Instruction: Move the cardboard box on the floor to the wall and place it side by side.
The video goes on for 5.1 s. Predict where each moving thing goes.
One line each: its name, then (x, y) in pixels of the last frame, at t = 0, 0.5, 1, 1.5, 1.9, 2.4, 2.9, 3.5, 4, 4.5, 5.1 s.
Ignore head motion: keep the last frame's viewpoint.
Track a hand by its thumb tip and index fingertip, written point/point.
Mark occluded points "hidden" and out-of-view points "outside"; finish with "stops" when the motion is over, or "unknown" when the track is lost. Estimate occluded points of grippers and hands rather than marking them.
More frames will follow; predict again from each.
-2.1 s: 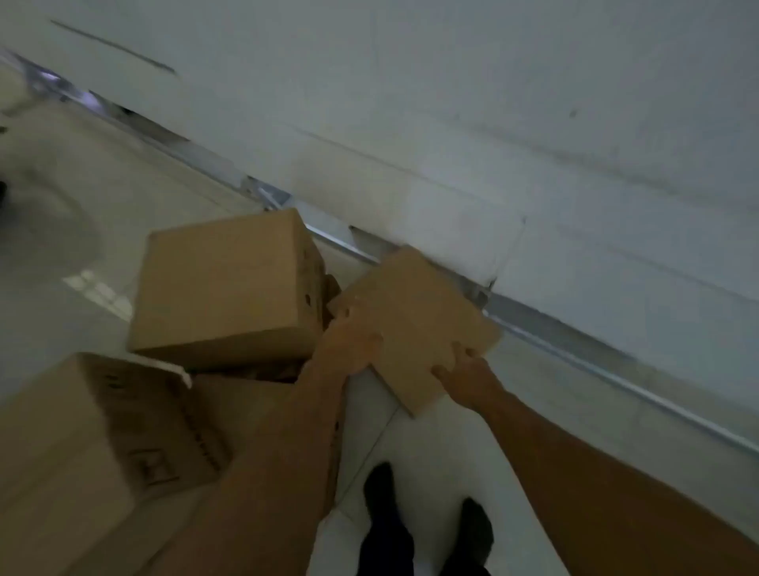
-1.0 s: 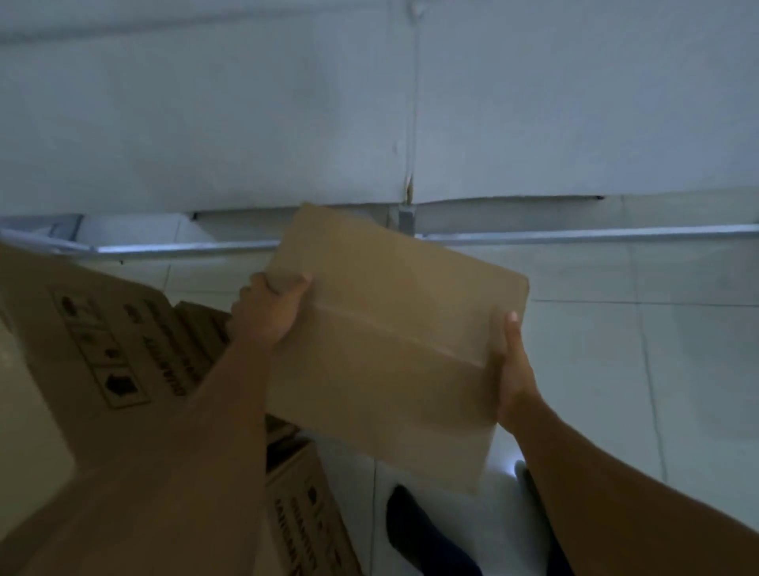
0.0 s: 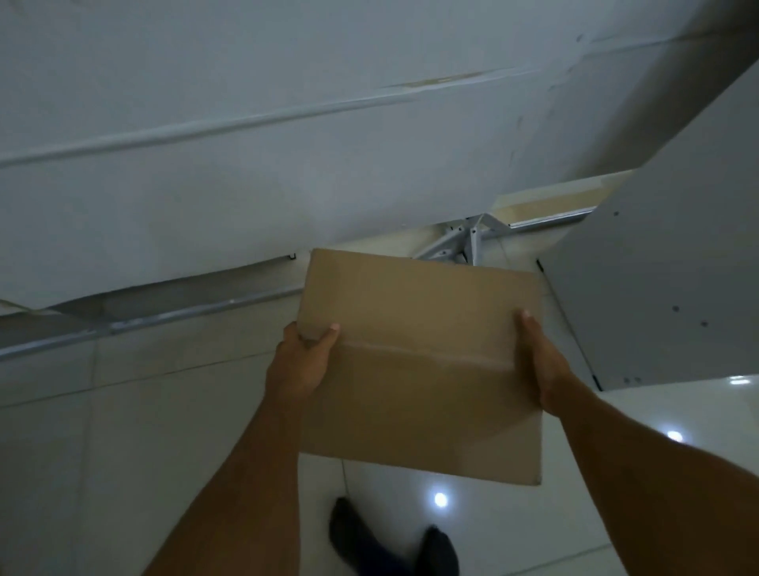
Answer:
brown cardboard box: (421, 362) (452, 311) (439, 294) (442, 296) (434, 300) (374, 303) stops
left hand: (333, 321)/(303, 320) (371, 313)/(335, 320) (370, 286)/(347, 299) (369, 304)/(348, 306) (332, 317)/(293, 317) outside outside outside outside outside unknown
right hand: (520, 313)/(506, 331) (508, 245)/(499, 265) (485, 251)/(497, 256) (484, 248)/(506, 249) (427, 269)/(457, 245) (97, 388)/(146, 325) outside outside outside outside outside

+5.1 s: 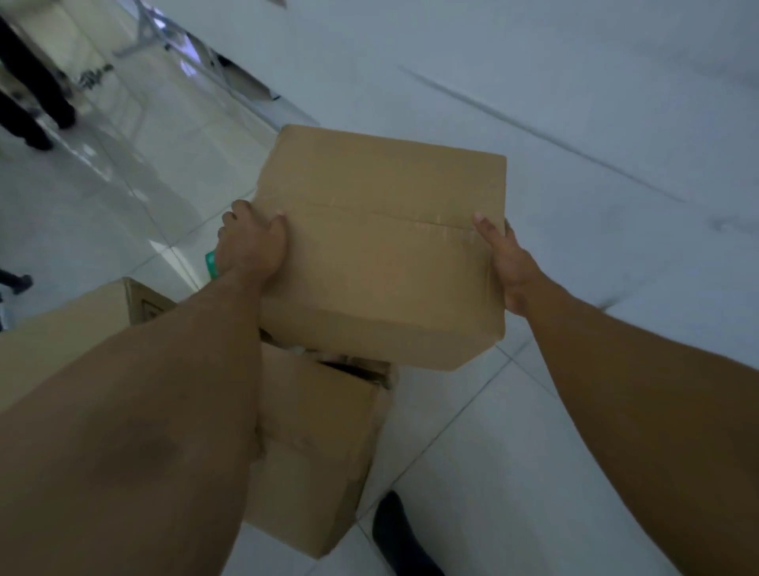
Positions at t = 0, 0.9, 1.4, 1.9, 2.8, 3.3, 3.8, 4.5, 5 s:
brown cardboard box: (382, 243) outside outside outside hidden hidden hidden hidden hidden
large taped cardboard box: (77, 327) (77, 327) (77, 327) (77, 327) (77, 327) (77, 327) outside (43, 450) outside
left hand: (279, 210)/(240, 204) (705, 510)/(658, 476) (711, 501)/(668, 486) (653, 479)/(618, 445) (297, 420)/(280, 409) (168, 512)/(183, 516) outside outside outside
right hand: (475, 215)/(484, 213) outside outside outside (378, 396)/(403, 358) (197, 392)/(234, 363) (59, 392)/(117, 349) (89, 399)/(134, 370) outside/(47, 429)

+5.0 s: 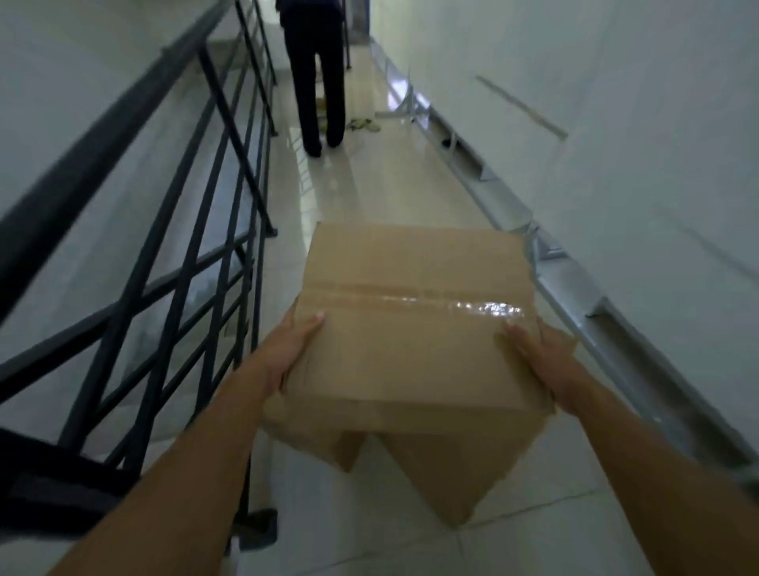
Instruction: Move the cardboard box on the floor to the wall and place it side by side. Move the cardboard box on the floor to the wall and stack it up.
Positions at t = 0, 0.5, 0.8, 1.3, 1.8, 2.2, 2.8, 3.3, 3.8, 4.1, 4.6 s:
large taped cardboard box: (415, 327) outside hidden hidden hidden hidden hidden hidden hidden hidden hidden

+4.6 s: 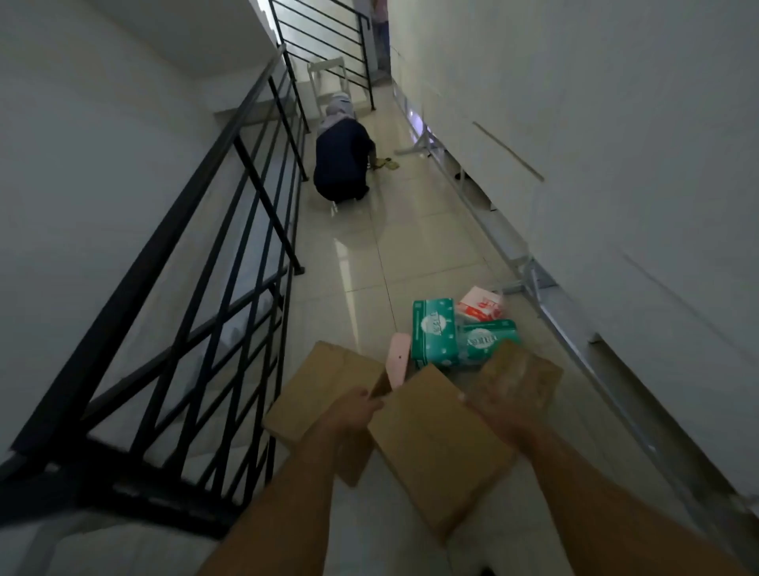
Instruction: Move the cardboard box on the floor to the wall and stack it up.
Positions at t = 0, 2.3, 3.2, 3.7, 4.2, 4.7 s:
brown cardboard box: (441, 445) outside outside outside hidden hidden
left hand: (383, 400)/(372, 401) outside outside outside (479, 378)/(463, 365) (301, 391)/(285, 388)
right hand: (464, 396)/(483, 380) outside outside outside (579, 392)/(620, 377) (370, 355)/(391, 335)

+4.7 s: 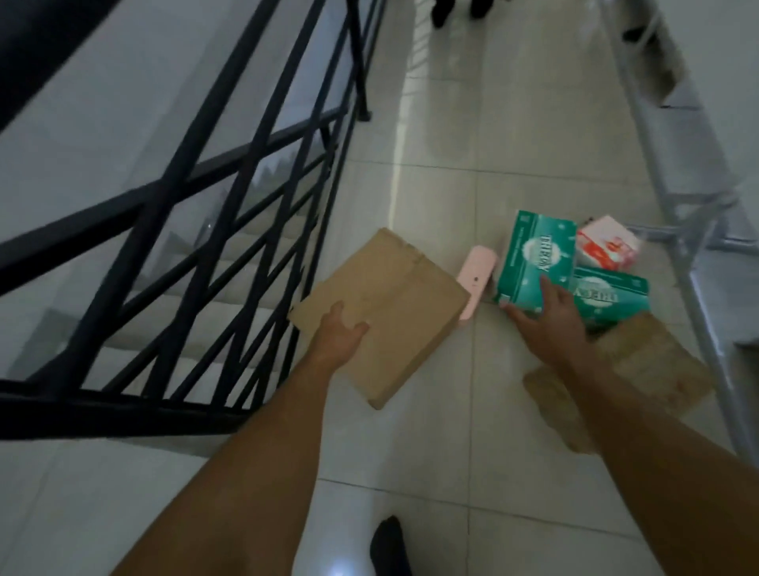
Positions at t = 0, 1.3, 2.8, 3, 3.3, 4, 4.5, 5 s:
cardboard box with torn edge: (382, 315) (377, 306) (526, 273) (739, 299) hidden hidden hidden hidden
left hand: (369, 318)/(342, 300) (330, 319)/(318, 335) (440, 122)/(397, 129) (742, 20)/(606, 29) unknown
right hand: (504, 303)/(545, 278) (405, 266)/(425, 261) outside/(731, 262) unknown

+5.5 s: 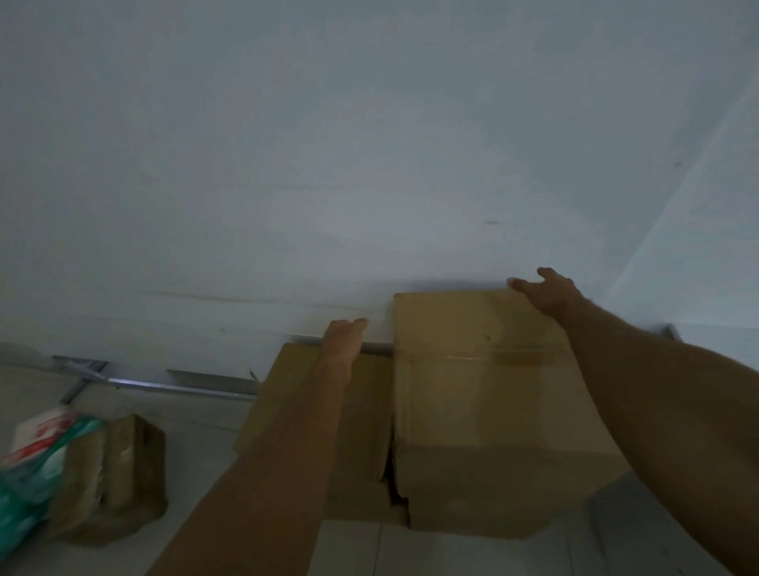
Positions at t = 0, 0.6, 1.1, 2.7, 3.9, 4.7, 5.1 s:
small cardboard box with handwriting: (109, 479) (109, 479) (109, 479) (73, 468) (0, 432) outside (105, 311)
left hand: (364, 320)/(359, 328) (13, 369)/(34, 377) outside (56, 504)/(35, 536) outside outside (52, 260)/(49, 260)
right hand: (508, 279)/(541, 272) (140, 310)/(199, 280) outside (85, 441)/(105, 427) (48, 396)/(62, 407) (14, 268)/(72, 289) (137, 258)/(193, 282)

